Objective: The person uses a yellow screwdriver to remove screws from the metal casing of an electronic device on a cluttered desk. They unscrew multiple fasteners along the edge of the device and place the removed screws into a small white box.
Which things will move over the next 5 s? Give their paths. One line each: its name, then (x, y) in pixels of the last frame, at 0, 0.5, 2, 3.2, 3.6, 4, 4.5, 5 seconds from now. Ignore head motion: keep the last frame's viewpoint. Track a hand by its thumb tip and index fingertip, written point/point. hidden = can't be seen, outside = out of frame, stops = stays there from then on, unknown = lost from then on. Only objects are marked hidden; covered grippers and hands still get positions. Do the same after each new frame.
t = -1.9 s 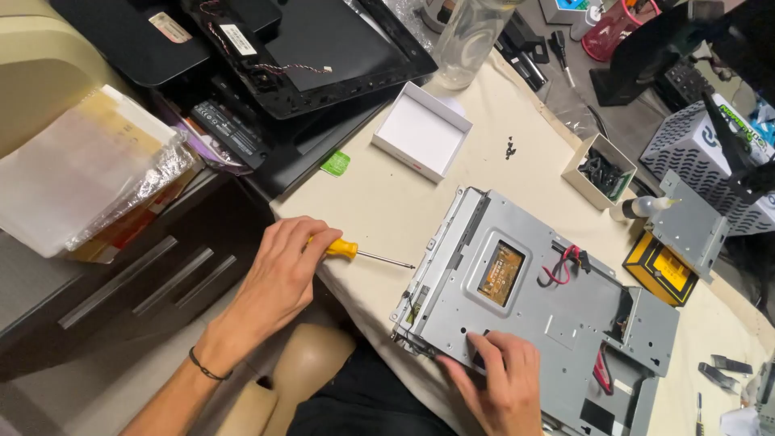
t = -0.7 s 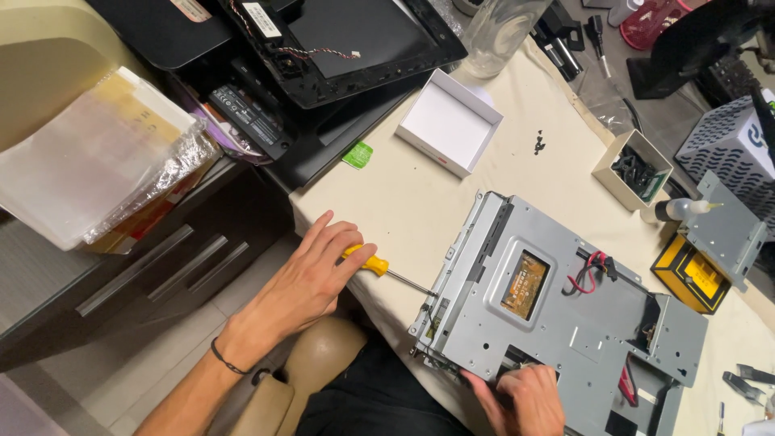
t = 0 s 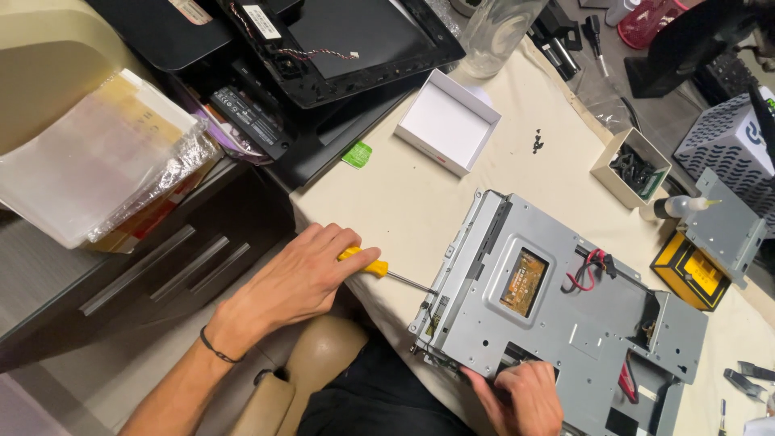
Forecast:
left hand: (318, 269)/(371, 257) (363, 265)/(361, 252) (366, 260)/(372, 247) (368, 254)/(350, 246) (361, 256)/(365, 247) (365, 257)/(372, 254) (361, 263)/(377, 255) (372, 263)/(371, 254)

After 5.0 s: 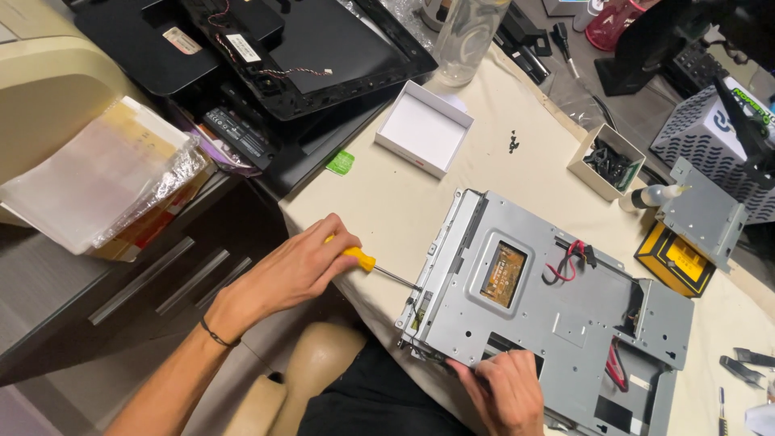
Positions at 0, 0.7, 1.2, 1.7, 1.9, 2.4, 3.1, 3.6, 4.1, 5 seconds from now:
left hand: (356, 261)/(356, 253) (354, 258)/(366, 254) (338, 255)/(342, 235) (347, 242)/(349, 234) (346, 237)/(351, 234) (349, 250)/(352, 237) (349, 219)/(352, 219) (339, 250)/(352, 232) (359, 247)/(366, 229) (362, 234)/(348, 238)

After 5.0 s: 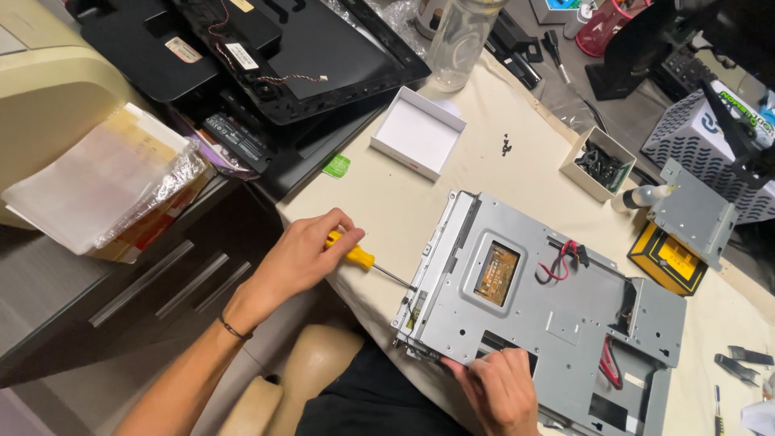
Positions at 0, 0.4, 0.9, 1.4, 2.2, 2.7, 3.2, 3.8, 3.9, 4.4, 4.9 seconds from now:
yellow screwdriver: (362, 258) (359, 265) (360, 262) (361, 266) (463, 187) (489, 136) (490, 141) (483, 253) (482, 260) (481, 278) (483, 288)
small black screw: hidden hidden hidden hidden hidden hidden (531, 138) (563, 264) (562, 272) (563, 290) (576, 296)
left hand: (360, 235)/(346, 240) (355, 250)/(343, 261) (356, 263)/(349, 257) (358, 268)/(349, 260) (454, 205)/(454, 179) (489, 144)/(484, 132) (487, 150)/(482, 136) (466, 253)/(475, 244) (465, 261)/(472, 249) (460, 277)/(470, 266) (461, 292)/(472, 277)
right hand: (444, 363)/(471, 377) (441, 365)/(470, 378) (441, 368)/(469, 381) (446, 368)/(470, 378) (486, 361)/(504, 362) (490, 358)/(508, 361) (492, 360)/(509, 362) (560, 281)/(549, 251) (559, 284)/(547, 254) (561, 296)/(556, 283) (573, 301)/(572, 288)

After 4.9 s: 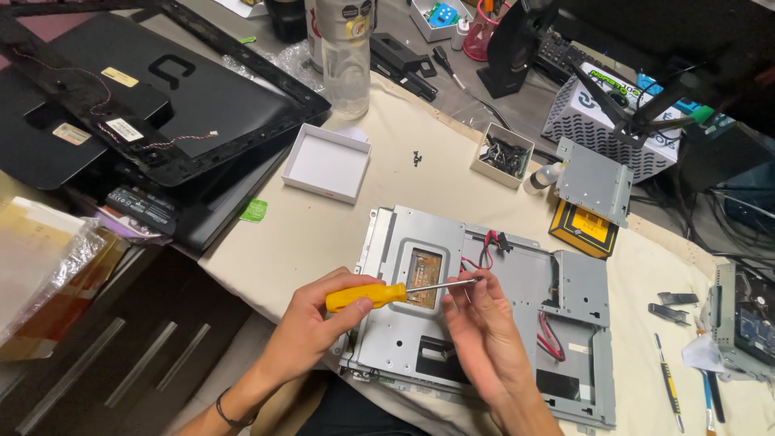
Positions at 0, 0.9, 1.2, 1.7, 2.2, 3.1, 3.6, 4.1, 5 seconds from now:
yellow screwdriver: (391, 293) (389, 294) (389, 293) (389, 295) (343, 268) (296, 240) (304, 248) (304, 246) (305, 240)
small black screw: (478, 280) (477, 278) (476, 278) (477, 279) (420, 250) (351, 238) (355, 249) stops
left hand: (368, 302)/(382, 285) (367, 308)/(381, 283) (366, 307)/(382, 283) (366, 308)/(381, 284) (323, 281)/(335, 260) (282, 250)/(290, 237) (286, 258)/(298, 241) (287, 255)/(299, 241) (297, 248)/(307, 239)
right hand: (481, 285)/(481, 273) (474, 285)/(473, 276) (470, 286)/(468, 277) (476, 286)/(469, 279) (466, 305)/(454, 297) unknown

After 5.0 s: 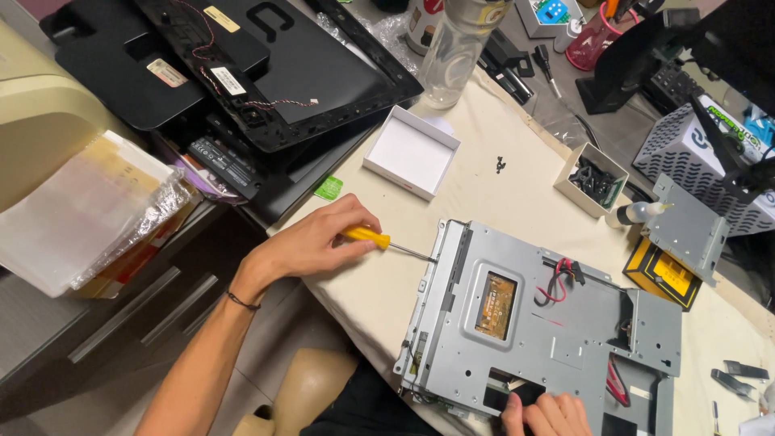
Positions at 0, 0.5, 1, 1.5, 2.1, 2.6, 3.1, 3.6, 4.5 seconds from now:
left hand: (372, 248)/(379, 238) (372, 251)/(375, 230) (374, 244)/(367, 225) (373, 230)/(362, 233) (373, 219)/(367, 227) (375, 229)/(375, 227) (373, 217)/(374, 216) (372, 236)/(372, 230) (377, 224)/(373, 229)

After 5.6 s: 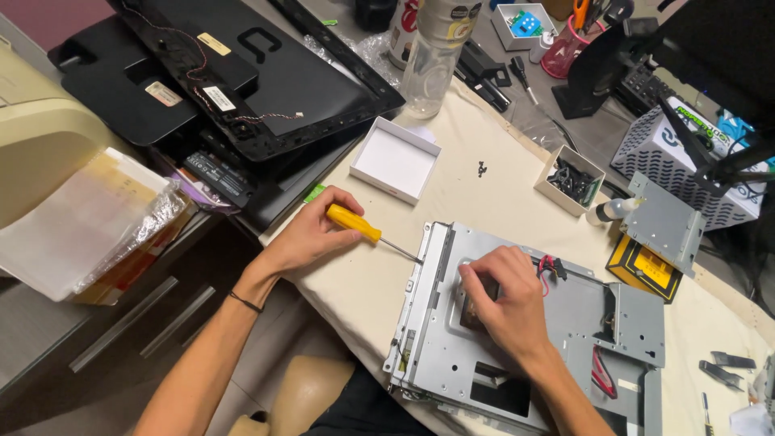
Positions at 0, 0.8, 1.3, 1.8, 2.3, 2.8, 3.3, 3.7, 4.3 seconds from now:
left hand: (359, 236)/(356, 213) (357, 241)/(354, 224) (360, 240)/(358, 227) (363, 236)/(370, 214) (365, 222)/(359, 228) (364, 243)/(361, 224) (366, 230)/(356, 223) (362, 243)/(360, 230) (357, 230)/(359, 211)
right hand: (464, 268)/(469, 283) (464, 263)/(468, 273) (465, 262)/(468, 272) (464, 263)/(469, 273) (465, 262)/(468, 274) (466, 264)/(469, 273) (453, 261)/(458, 268) (407, 258)/(409, 255) (406, 259)/(412, 257)

